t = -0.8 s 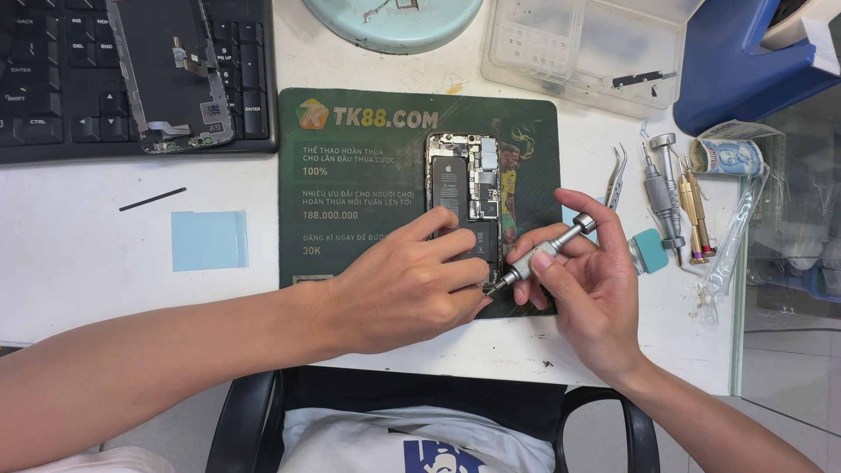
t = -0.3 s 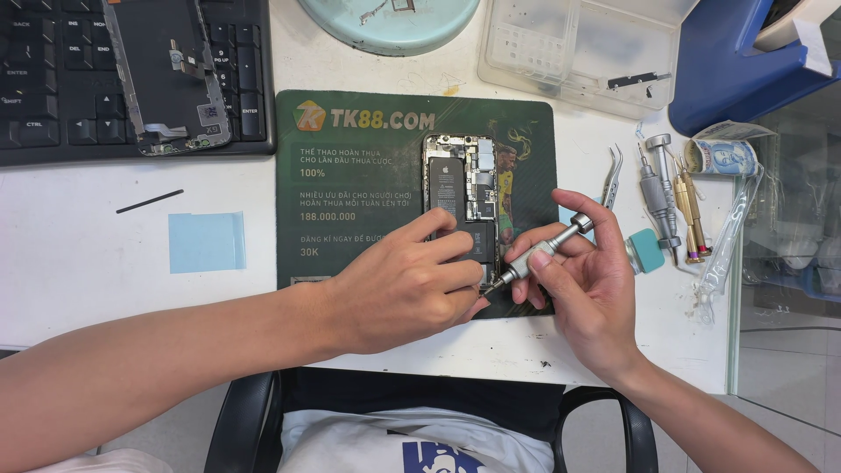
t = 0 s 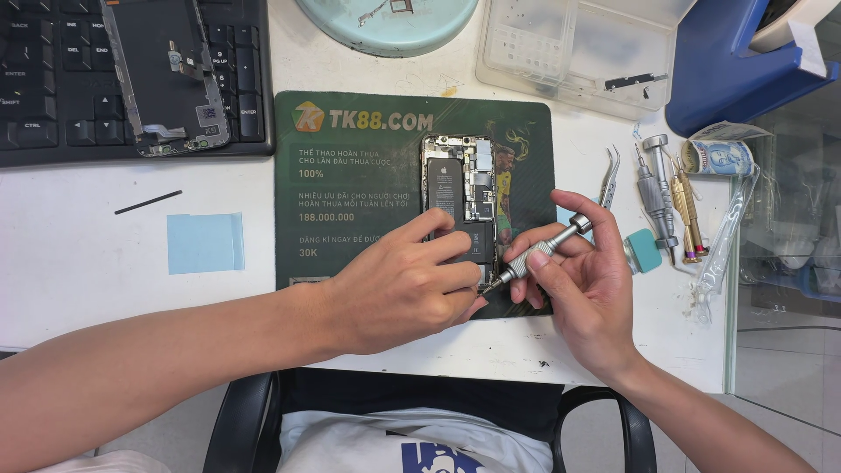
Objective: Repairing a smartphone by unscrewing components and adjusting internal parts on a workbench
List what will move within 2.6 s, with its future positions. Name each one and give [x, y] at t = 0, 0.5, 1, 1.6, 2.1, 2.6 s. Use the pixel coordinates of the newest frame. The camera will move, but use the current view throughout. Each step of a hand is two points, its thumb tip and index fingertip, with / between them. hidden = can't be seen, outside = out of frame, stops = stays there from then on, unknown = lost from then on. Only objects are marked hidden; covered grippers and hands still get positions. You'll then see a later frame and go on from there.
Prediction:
silver precision screwdriver: [537, 254] [581, 252] [566, 259] [538, 270] [532, 270] hidden
left hand: [489, 286]/[445, 296] [472, 264]/[436, 298] [467, 264]/[426, 299] [467, 265]/[428, 299] [468, 267]/[435, 295] [468, 265]/[434, 296]
right hand: [533, 257]/[551, 201] [568, 261]/[614, 206] [544, 266]/[597, 224] [534, 282]/[560, 252] [503, 285]/[515, 262] [496, 277]/[510, 266]

